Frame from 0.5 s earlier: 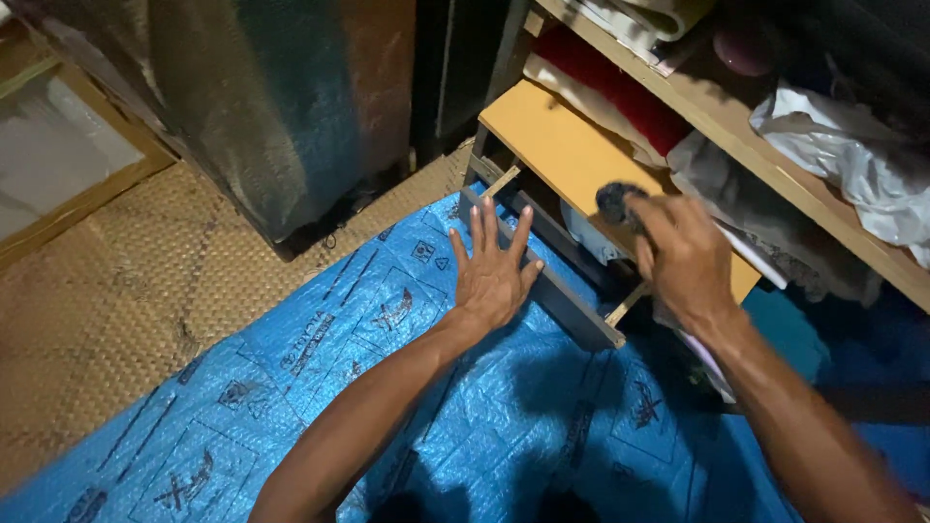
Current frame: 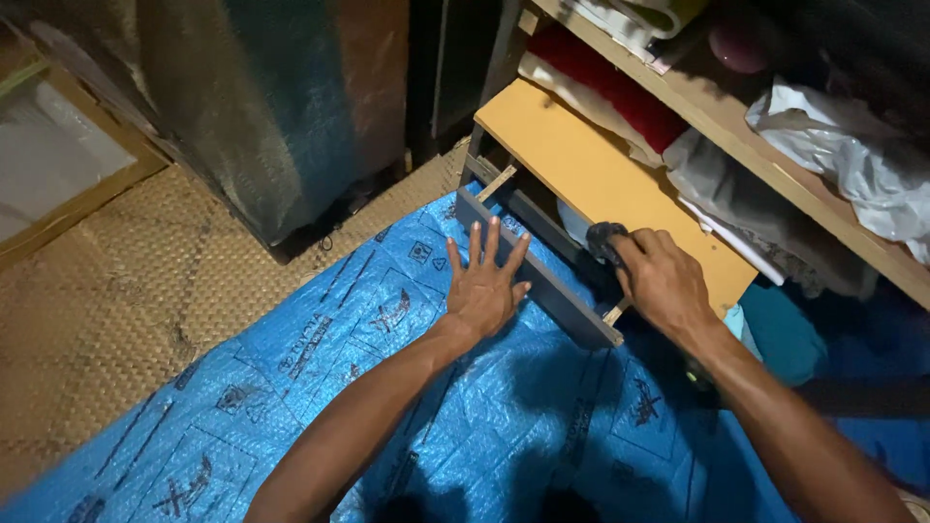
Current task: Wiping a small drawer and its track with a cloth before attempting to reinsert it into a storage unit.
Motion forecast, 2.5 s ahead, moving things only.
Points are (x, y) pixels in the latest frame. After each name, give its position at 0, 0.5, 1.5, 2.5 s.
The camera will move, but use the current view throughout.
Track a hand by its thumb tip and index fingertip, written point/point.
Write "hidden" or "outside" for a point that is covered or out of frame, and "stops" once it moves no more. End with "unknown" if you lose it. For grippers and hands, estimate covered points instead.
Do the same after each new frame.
left hand: (527, 283)/(528, 233) (530, 280)/(529, 227) (524, 279)/(523, 228) (517, 269)/(513, 246)

